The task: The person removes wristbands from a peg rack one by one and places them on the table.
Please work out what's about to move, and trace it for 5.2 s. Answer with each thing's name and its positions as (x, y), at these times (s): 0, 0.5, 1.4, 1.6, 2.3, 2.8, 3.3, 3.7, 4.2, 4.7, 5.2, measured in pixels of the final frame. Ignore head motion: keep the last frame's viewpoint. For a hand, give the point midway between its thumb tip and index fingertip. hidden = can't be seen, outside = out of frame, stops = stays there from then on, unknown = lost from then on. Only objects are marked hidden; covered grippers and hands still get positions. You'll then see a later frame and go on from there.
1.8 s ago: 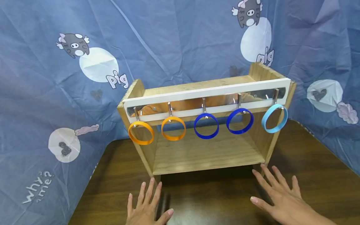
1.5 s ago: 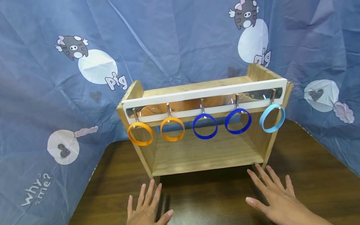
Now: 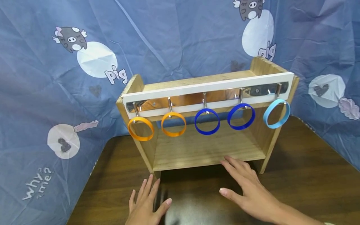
orange wristband: (141, 129) (141, 129) (141, 129) (141, 129) (141, 129) (141, 129) (141, 129) (141, 129) (139, 130) (134, 133) (129, 140)
left hand: (165, 185) (162, 183) (148, 176) (146, 173) (143, 161) stops
right hand: (216, 170) (207, 168) (186, 161) (183, 160) (171, 149) (162, 148) (152, 142) (149, 135) (147, 136) (143, 136) (139, 142)

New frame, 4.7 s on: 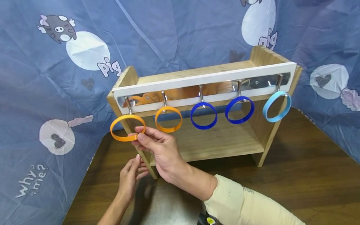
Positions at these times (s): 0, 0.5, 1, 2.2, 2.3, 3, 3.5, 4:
orange wristband: (128, 128) (122, 136) (130, 149) (162, 165) (163, 171) (179, 191) (187, 197) (188, 198)
right hand: (137, 131) (133, 138) (141, 146) (168, 159) (170, 162) (182, 181) (188, 188) (190, 188)

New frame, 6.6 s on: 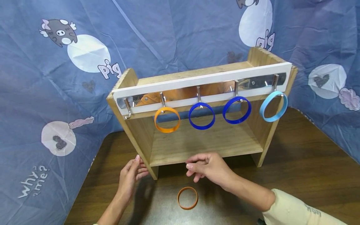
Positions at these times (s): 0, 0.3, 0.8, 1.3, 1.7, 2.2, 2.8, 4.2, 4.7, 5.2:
orange wristband: (167, 120) (167, 120) (167, 120) (167, 120) (168, 121) (163, 123) (154, 138) (195, 176) (205, 188) (207, 192)
right hand: (184, 162) (183, 150) (176, 138) (170, 127) (171, 128) (167, 127) (161, 137) (199, 168) (206, 178) (208, 183)

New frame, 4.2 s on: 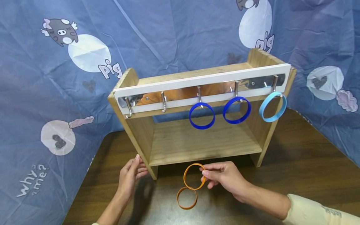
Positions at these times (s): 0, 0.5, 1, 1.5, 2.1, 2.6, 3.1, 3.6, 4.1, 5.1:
orange wristband: (195, 176) (205, 188) (206, 192) stops
dark blue wristband: (202, 116) (202, 116) (202, 116) (202, 116) (202, 116) (202, 116) (202, 116) (202, 117) (202, 118) (195, 136)
right hand: (199, 168) (206, 178) (207, 183) (209, 182) (209, 165) (205, 151) (206, 131) (202, 121) (203, 122) (199, 135)

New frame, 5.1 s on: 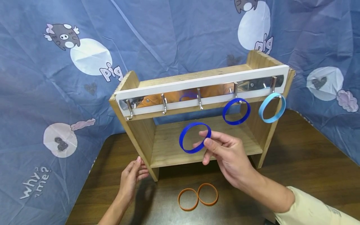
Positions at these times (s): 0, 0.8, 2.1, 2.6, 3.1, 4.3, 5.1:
dark blue wristband: (195, 137) (205, 146) (223, 185) (230, 188) stops
right hand: (199, 136) (208, 143) (225, 178) (229, 181) (229, 182) (227, 175) (232, 155)

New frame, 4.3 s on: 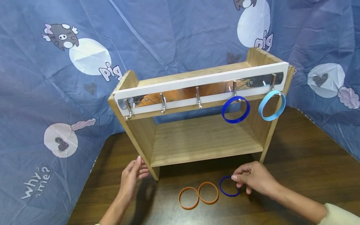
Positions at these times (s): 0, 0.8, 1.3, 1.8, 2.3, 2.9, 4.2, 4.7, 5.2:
dark blue wristband: (236, 109) (236, 109) (236, 109) (236, 109) (235, 110) (237, 110) (236, 132) (236, 141) (237, 152)
right hand: (228, 174) (232, 154) (236, 140) (235, 125) (232, 118) (235, 119) (238, 137) (240, 143) (242, 152)

